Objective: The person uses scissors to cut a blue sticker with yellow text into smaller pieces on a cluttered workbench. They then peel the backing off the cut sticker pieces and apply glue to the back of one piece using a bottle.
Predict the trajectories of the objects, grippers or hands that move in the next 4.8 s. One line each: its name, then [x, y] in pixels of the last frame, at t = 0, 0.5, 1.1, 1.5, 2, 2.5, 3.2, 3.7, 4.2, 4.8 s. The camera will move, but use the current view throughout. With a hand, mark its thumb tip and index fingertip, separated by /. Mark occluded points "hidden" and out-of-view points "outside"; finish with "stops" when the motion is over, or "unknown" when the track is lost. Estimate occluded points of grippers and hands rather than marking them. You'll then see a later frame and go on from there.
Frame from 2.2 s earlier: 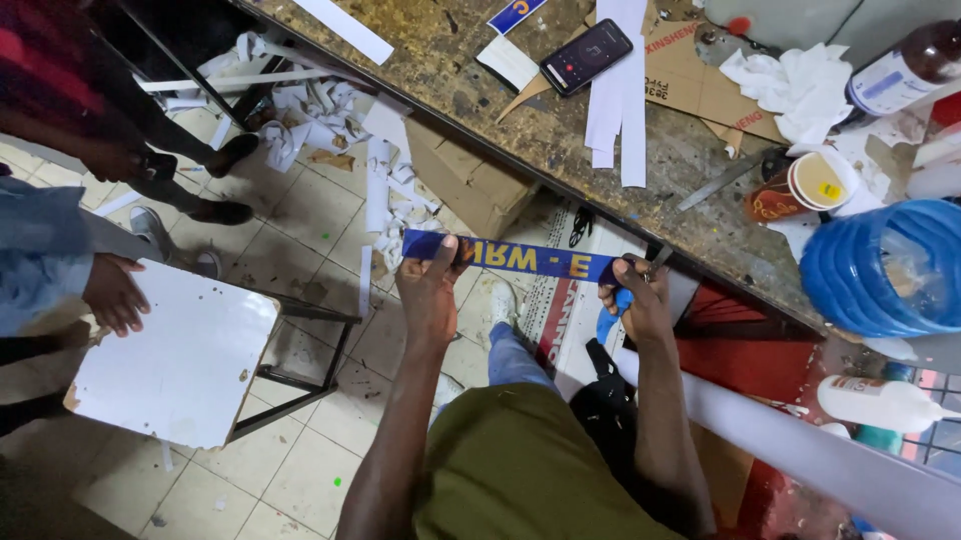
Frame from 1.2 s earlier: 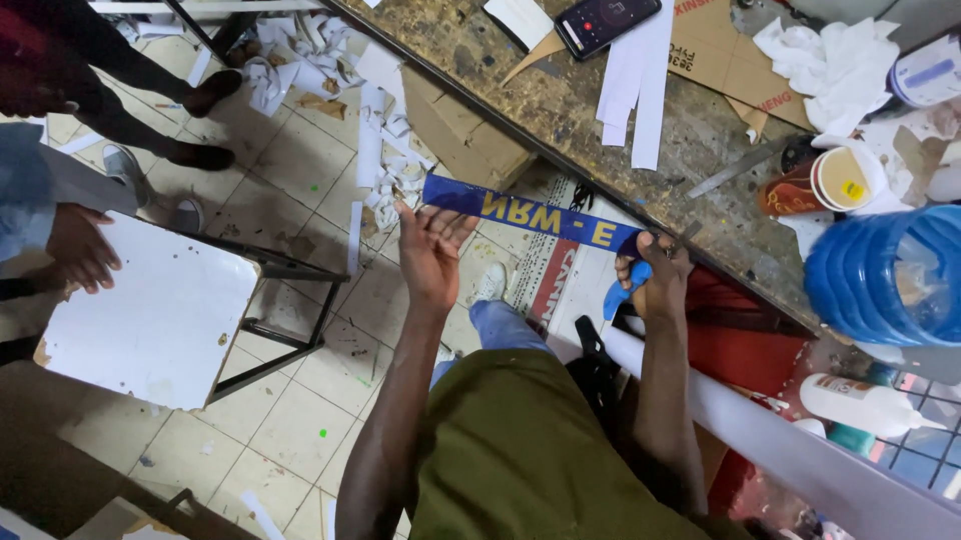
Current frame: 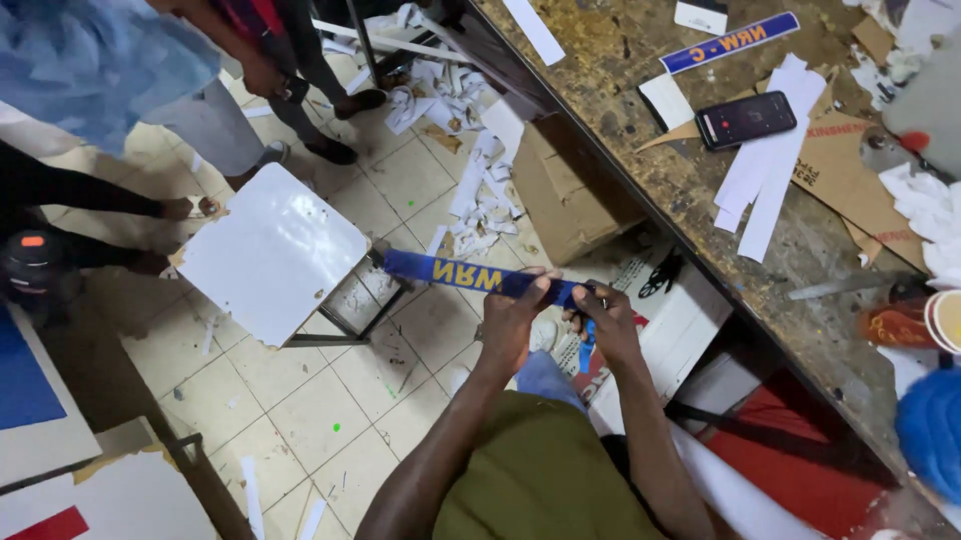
blue NRW-E sticker strip: [483, 279] [473, 282] [462, 283] [487, 251] [495, 219] [598, 196] [627, 133] [580, 38] outside outside
blue utility knife: [589, 336] [577, 317] [569, 327] [572, 277] [664, 220] [728, 210] [727, 165] [617, 15] outside outside
left hand: [550, 278]/[545, 268] [346, 294]/[354, 278] [480, 272]/[496, 262] [515, 220]/[526, 204] [542, 172]/[550, 165] [580, 120]/[586, 116] [613, 36]/[606, 35] outside outside outside
right hand: [576, 288]/[573, 309] [566, 267]/[566, 289] [551, 281]/[550, 301] [565, 239]/[562, 244] [643, 175]/[626, 173] [708, 179]/[695, 181] [731, 141]/[721, 146] [651, 3]/[645, 12] outside outside

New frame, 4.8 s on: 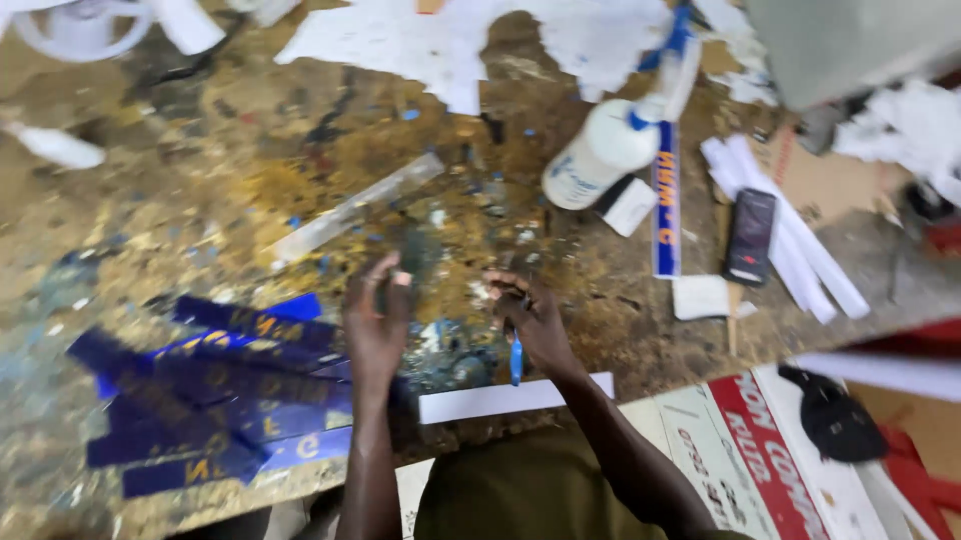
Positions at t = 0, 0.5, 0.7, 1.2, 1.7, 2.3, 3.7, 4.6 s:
blue NRW-C sticker strip: [665, 198] [665, 198] [665, 198] [661, 178] [669, 172] [708, 460] [811, 383] outside
blue utility knife: [517, 342] [645, 305] [703, 272] [724, 290] [748, 286] [785, 472] [952, 276] [952, 276]
left hand: [402, 279]/[396, 257] [629, 275]/[632, 255] [667, 241]/[661, 222] [675, 252]/[656, 211] [658, 254]/[655, 239] [801, 539]/[734, 467] [850, 384]/[842, 378] outside
right hand: [499, 293]/[492, 275] [632, 272]/[638, 238] [685, 225]/[680, 201] [691, 237]/[667, 239] [715, 238]/[692, 221] [723, 458]/[714, 459] [877, 247]/[873, 214] outside

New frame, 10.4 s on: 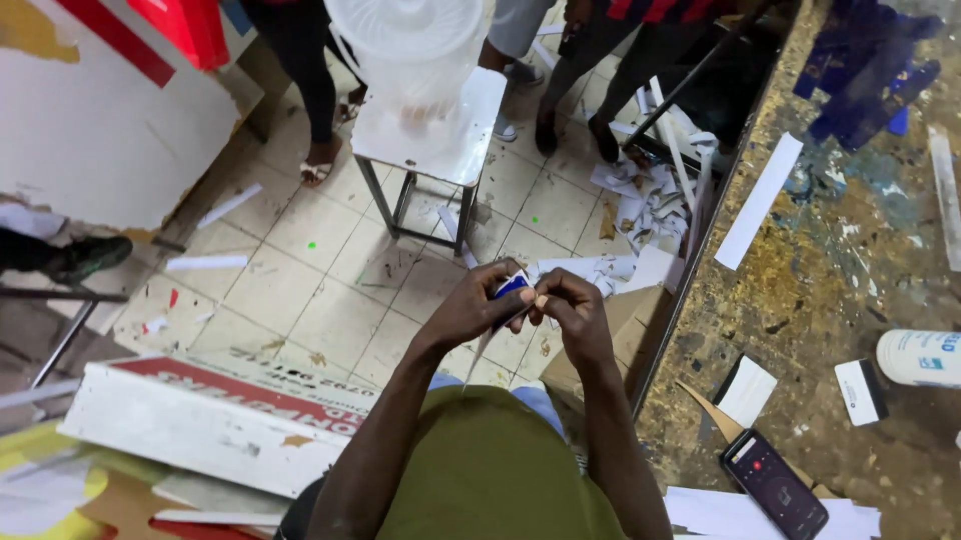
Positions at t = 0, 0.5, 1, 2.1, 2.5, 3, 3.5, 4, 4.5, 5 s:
blue NRW-C sticker strip: [506, 295] [499, 273] [395, 282] [407, 308] [402, 299] [385, 243] [376, 245] [367, 252] [365, 259] [371, 261]
white backing paper strip: hidden hidden hidden hidden hidden [440, 245] [474, 240] [490, 238] [508, 242] [537, 254]
left hand: [537, 294]/[530, 298] [515, 281]/[511, 270] [410, 254]/[407, 236] [385, 256]/[396, 247] [370, 251]/[387, 248] [350, 239]/[360, 232] [325, 254]/[334, 244] [294, 263]/[305, 251] [289, 273]/[300, 263] [280, 274]/[289, 266]
right hand: [537, 300]/[533, 303] [527, 279]/[525, 283] [422, 252]/[418, 251] [400, 260]/[399, 263] [401, 261]/[398, 266] [471, 258]/[471, 256] [527, 249]/[527, 247] [558, 243]/[559, 246] [582, 244]/[583, 251] [638, 252]/[635, 257]

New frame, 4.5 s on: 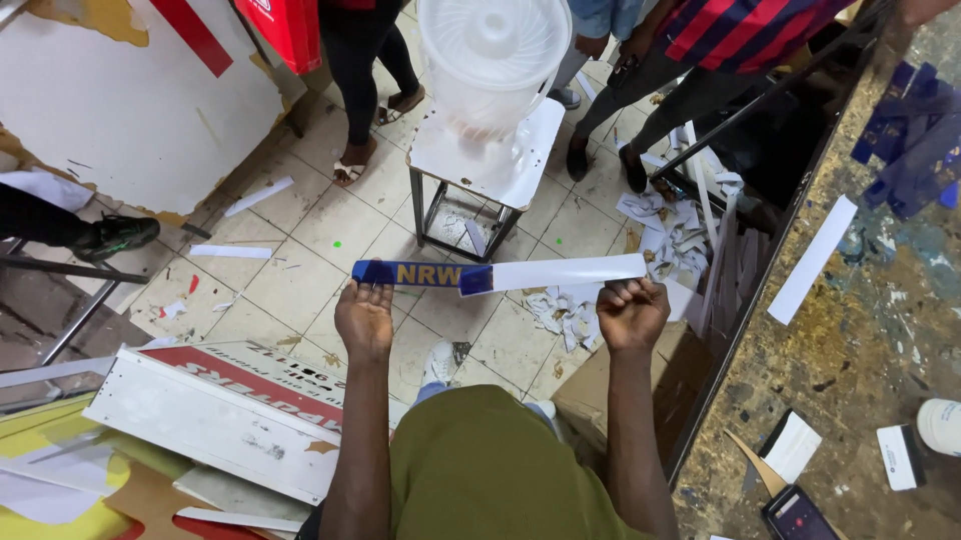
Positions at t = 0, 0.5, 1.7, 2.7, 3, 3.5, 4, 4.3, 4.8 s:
blue NRW-C sticker strip: [428, 274] [427, 275] [537, 295] [770, 435] [870, 443] outside outside outside outside
white spray bottle with blue nozzle: [941, 426] [941, 426] [941, 426] [941, 426] [941, 426] [941, 426] [946, 444] [934, 439] [889, 436]
white backing paper strip: [568, 272] [589, 284] [547, 210] stops
left hand: [350, 281]/[360, 271] [341, 280]/[348, 272] [523, 280]/[531, 287] [800, 403]/[789, 416] [928, 426]/[918, 439] outside outside outside outside
right hand: [644, 281]/[644, 288] [693, 294]/[690, 298] [632, 315]/[616, 317] [781, 471]/[744, 454] [838, 470]/[812, 454] outside outside outside outside

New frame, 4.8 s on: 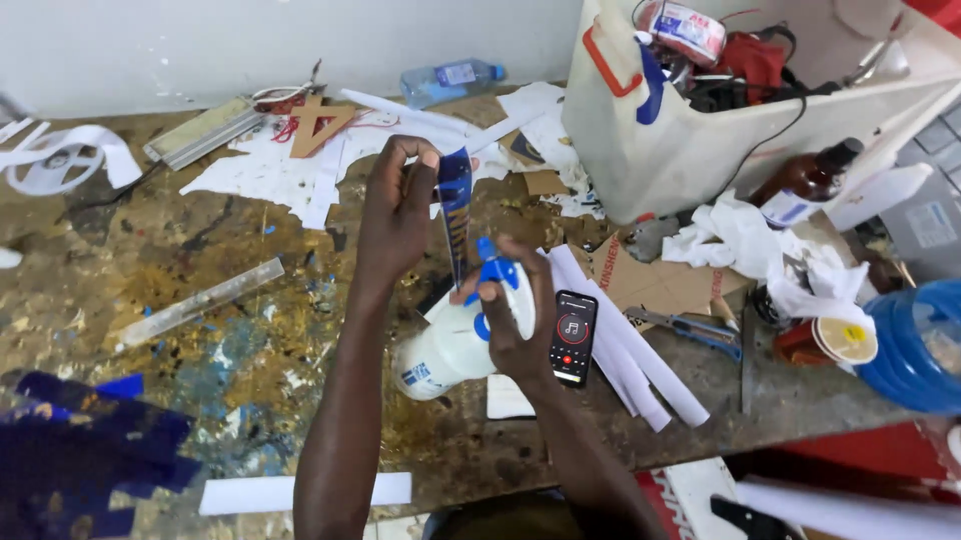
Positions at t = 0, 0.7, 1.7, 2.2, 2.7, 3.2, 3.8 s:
blue NRW-C sticker strip: [455, 218] [488, 465] outside outside outside outside outside
white spray bottle with blue nozzle: [458, 345] [560, 527] outside outside outside outside outside
left hand: [426, 153]/[441, 162] [418, 461]/[419, 443] outside outside outside outside outside
right hand: [484, 289]/[499, 236] [585, 504]/[539, 443] outside outside outside outside outside

